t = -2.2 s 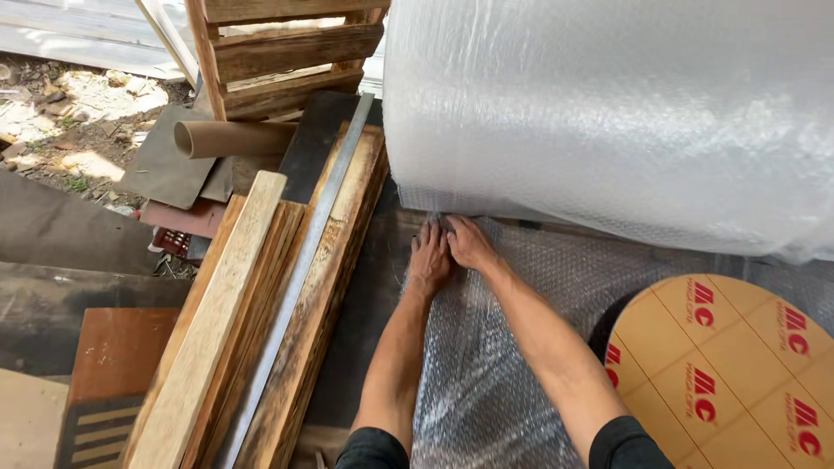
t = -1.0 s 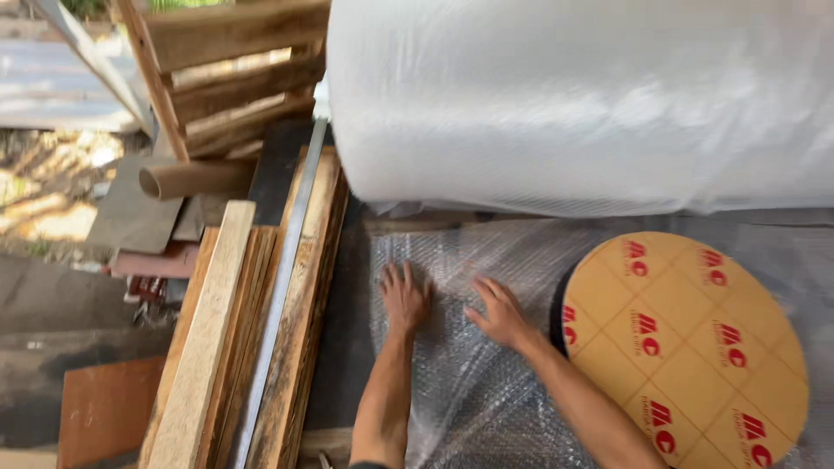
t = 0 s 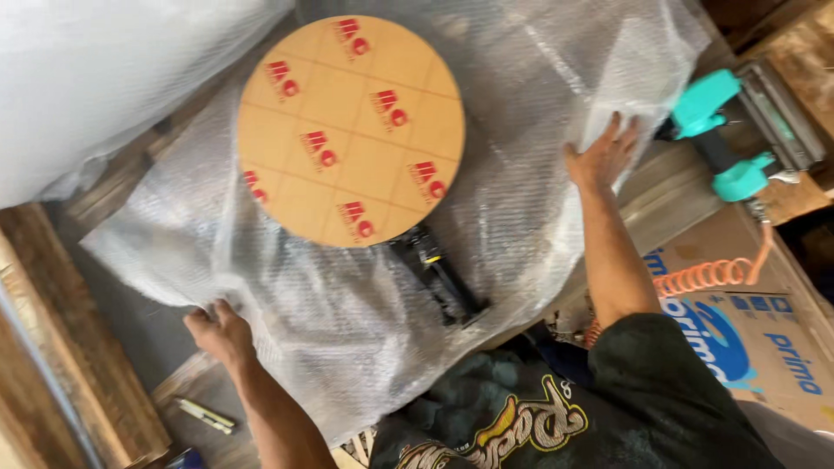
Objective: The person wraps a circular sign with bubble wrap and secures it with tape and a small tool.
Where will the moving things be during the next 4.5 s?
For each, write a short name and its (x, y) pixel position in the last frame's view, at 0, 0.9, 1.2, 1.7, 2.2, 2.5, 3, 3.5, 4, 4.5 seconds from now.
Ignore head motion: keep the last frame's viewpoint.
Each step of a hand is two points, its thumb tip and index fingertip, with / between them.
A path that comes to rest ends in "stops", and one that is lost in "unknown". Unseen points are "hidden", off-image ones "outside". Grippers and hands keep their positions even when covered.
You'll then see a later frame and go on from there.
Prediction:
cut sheet of bubble wrap: (404, 208) (405, 170) (389, 175) (402, 172) (408, 166) (405, 164) (411, 166) (400, 164) (404, 167) (403, 172)
left hand: (221, 300)/(208, 307) (433, 191)/(410, 182) (397, 200)/(392, 192) (424, 215)/(386, 199) (486, 228)/(455, 193) (494, 270)/(481, 254) (416, 252)/(388, 246) (387, 241)/(336, 232) (424, 247)/(369, 225) (460, 268)/(429, 229)
right hand: (568, 147)/(615, 116) (464, 164)/(463, 152) (438, 233)/(427, 218) (509, 145)/(531, 111) (383, 189)/(379, 158) (390, 154)/(396, 149) (342, 168)/(329, 149) (371, 133)/(374, 98) (358, 165)/(365, 126) (421, 160)/(425, 118)

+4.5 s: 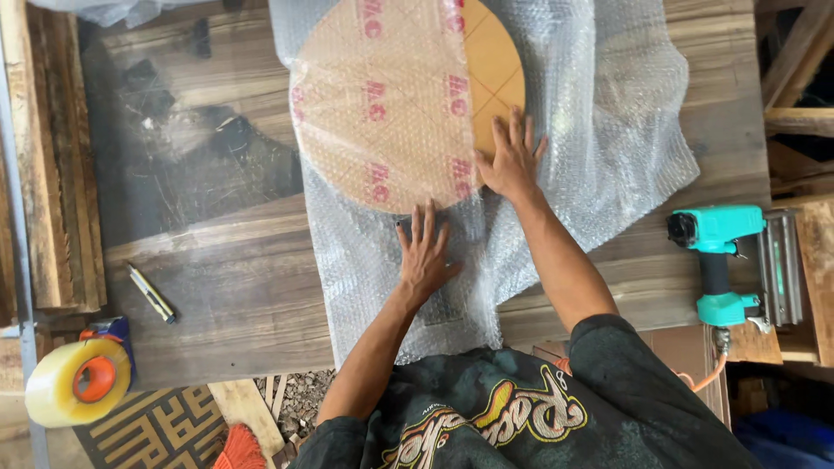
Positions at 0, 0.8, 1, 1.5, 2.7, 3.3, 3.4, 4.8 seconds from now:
cut sheet of bubble wrap: (450, 156) (446, 156) (456, 152) (442, 145) (432, 185) (408, 188) (410, 190) (406, 174)
left hand: (457, 267)/(448, 219) (587, 253)/(592, 217) (581, 240)/(582, 214) (554, 174)/(560, 175) (442, 214)/(441, 197) (334, 224)/(325, 223) (335, 228)/(317, 221) (337, 154)/(283, 140)
right hand: (471, 154)/(494, 118) (601, 200)/(620, 194) (627, 189)/(638, 190) (621, 160)/(623, 150) (415, 306)/(429, 295) (441, 188)/(476, 143) (435, 176)/(475, 127) (467, 142)/(523, 110)

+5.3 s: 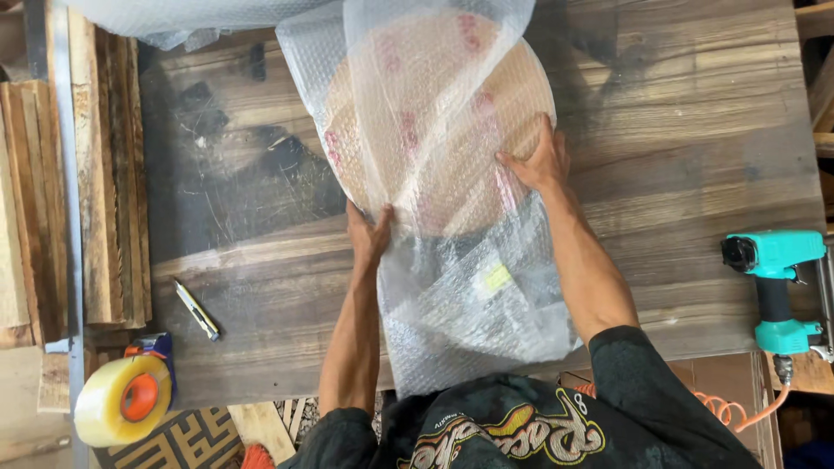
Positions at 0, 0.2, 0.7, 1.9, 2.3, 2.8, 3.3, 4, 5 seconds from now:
round sign with tan paper face and black bracket: (439, 122) (425, 120) (401, 152) (393, 139) stops
cut sheet of bubble wrap: (450, 189) (444, 188) (461, 172) (458, 160) (459, 163) (452, 159) (434, 154) (430, 148) (449, 153)
left hand: (391, 202)/(352, 190) (397, 218)/(360, 206) (473, 261)/(434, 258) (373, 237)/(342, 208) (368, 229)/(355, 189) (296, 183)/(295, 170) (251, 132)/(252, 131) (289, 153)/(257, 122) (320, 167)/(286, 149)
right hand: (498, 157)/(544, 112) (488, 143)/(526, 93) (447, 134)/(461, 71) (568, 245)/(584, 204) (364, 235)/(372, 180) (373, 239)/(364, 228) (377, 237)/(379, 236) (353, 263)/(335, 215) (421, 191)/(450, 158)

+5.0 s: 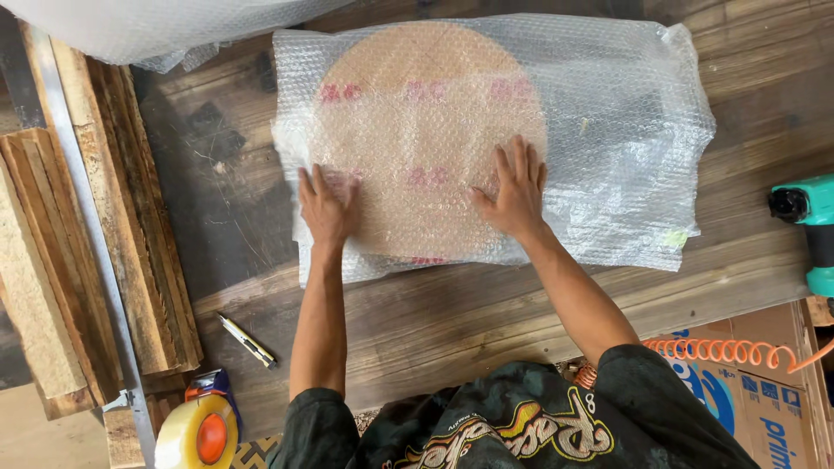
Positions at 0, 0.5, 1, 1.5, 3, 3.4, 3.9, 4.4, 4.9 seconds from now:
cut sheet of bubble wrap: (493, 146) (493, 144) (495, 143) (495, 142) (523, 131) (529, 129) (535, 134) (535, 139) (533, 146)
left hand: (357, 179)/(318, 165) (362, 196)/(314, 178) (355, 160)/(303, 145) (356, 168)/(307, 155) (390, 126)/(351, 93) (399, 125)/(359, 67) (419, 109)/(379, 80) (419, 137)/(374, 93) (449, 199)/(414, 159)
right hand: (469, 190)/(493, 150) (479, 195)/(515, 151) (445, 247)/(484, 184) (450, 262)/(464, 204) (449, 263)/(467, 227) (457, 249)/(473, 227) (469, 251)/(485, 229) (478, 259)/(495, 239) (553, 229)/(609, 220)

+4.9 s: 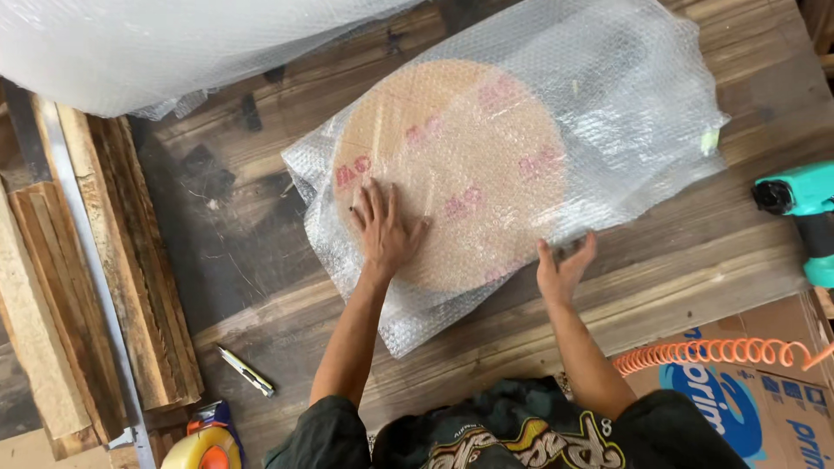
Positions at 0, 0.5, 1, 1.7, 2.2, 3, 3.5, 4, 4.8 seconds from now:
round sign with tan paper face and black bracket: (450, 175) (450, 175) (427, 172) stops
cut sheet of bubble wrap: (508, 163) (507, 162) (487, 148) (489, 146) (498, 146) (505, 147) (503, 144) (507, 149) (484, 152)
left hand: (431, 220)/(395, 185) (441, 275)/(395, 236) (416, 290)/(386, 246) (430, 293)/(410, 272) (480, 266)/(439, 241) (502, 228)/(497, 225) (513, 248)/(501, 228) (574, 219)/(564, 196) (586, 203)/(584, 199)
right hand: (538, 241)/(593, 228) (527, 236)/(570, 221) (500, 246)/(538, 221) (569, 213)/(602, 198) (656, 151)/(695, 145) (681, 129)/(701, 119) (674, 160)/(686, 140) (682, 162)/(695, 152) (697, 154)/(709, 141)

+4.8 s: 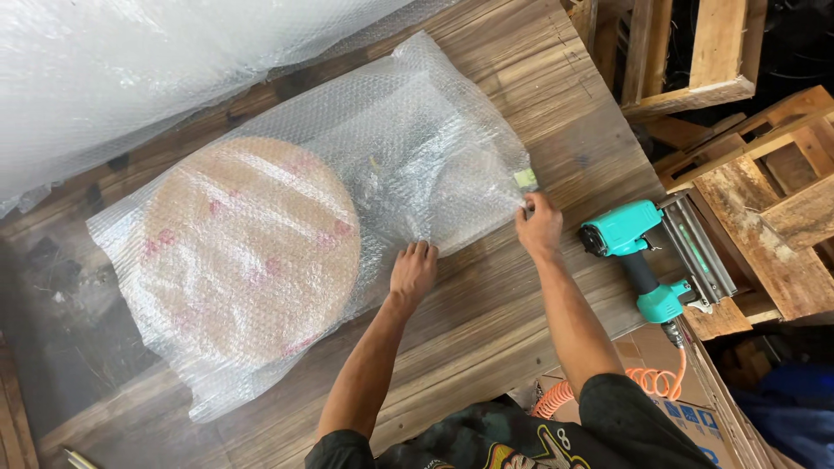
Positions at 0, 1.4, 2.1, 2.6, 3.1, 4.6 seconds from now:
round sign with tan paper face and black bracket: (248, 250) (248, 250) (248, 250) (249, 255) (261, 261) (285, 325)
cut sheet of bubble wrap: (319, 224) (289, 232) (256, 243) (282, 230) (290, 234) (267, 298)
left hand: (433, 261)/(431, 257) (191, 334)/(157, 343) (137, 267)/(103, 269) (195, 185)/(181, 164) (198, 199)/(180, 185) (245, 372)/(193, 390)
right hand: (520, 209)/(524, 197) (288, 340)/(276, 297) (265, 341)/(295, 301) (289, 337)/(338, 330) (325, 335)/(348, 333) (384, 277)/(394, 240)

